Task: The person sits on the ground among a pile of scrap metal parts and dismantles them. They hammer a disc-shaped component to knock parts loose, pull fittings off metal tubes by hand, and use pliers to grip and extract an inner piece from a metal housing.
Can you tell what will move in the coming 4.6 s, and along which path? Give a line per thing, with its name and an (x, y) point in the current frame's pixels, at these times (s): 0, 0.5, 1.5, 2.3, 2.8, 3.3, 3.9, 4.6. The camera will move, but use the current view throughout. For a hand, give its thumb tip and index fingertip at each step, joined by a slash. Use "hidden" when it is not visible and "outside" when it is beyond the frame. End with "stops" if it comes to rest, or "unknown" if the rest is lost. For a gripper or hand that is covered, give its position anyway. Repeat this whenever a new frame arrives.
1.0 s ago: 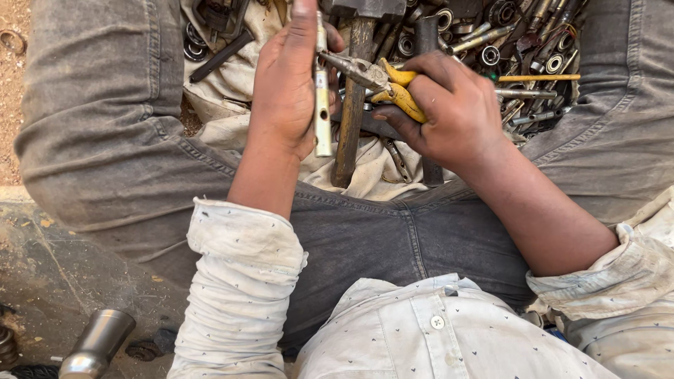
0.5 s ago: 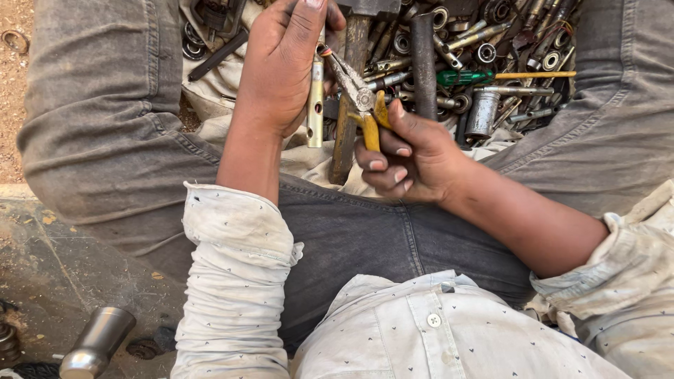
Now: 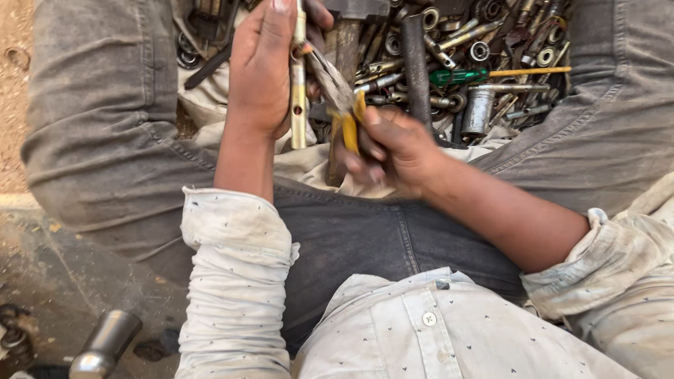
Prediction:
yellow-handled needle-nose pliers: (345, 105) (365, 49) (350, 97) (355, 61) (355, 72) (350, 108) (358, 50) (354, 81)
metal tube shaft with wires: (298, 74) (299, 68) (299, 39) (301, 79) (305, 82) (297, 67) (299, 73) (303, 84)
left hand: outside/(317, 25) outside/(311, 26) (261, 32)/(308, 44) (258, 3)/(310, 29) (217, 28)/outside (247, 29)/(320, 35) outside/(316, 4) (248, 38)/(333, 25)
right hand: (364, 106)/(366, 148) (380, 84)/(379, 61) (378, 86)/(391, 139) (378, 94)/(383, 68) (364, 106)/(385, 83) (379, 102)/(393, 156) (382, 87)/(380, 53) (354, 110)/(365, 116)

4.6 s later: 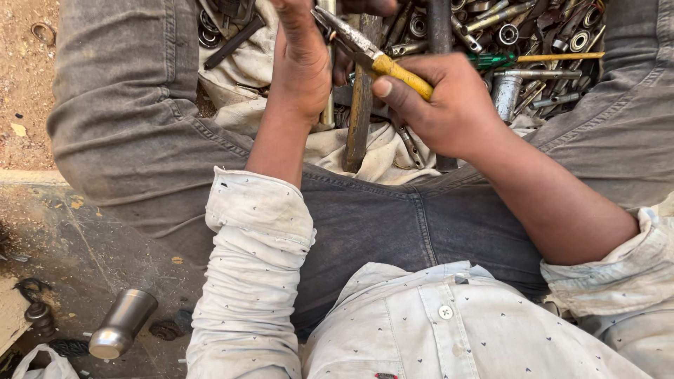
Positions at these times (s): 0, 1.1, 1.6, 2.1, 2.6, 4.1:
yellow-handled needle-nose pliers: (379, 61) (356, 111) (400, 15) (381, 33) (371, 65) (365, 53)
metal tube shaft with wires: (329, 61) (323, 36) (319, 51) (311, 42) (316, 48) (316, 54)
left hand: (277, 8)/(361, 0) (280, 34)/(346, 26) outside outside outside outside
right hand: (379, 91)/(389, 98) (384, 81)/(399, 157) (406, 58)/(414, 23) (397, 75)/(400, 44) (374, 89)/(382, 102) (361, 92)/(380, 64)

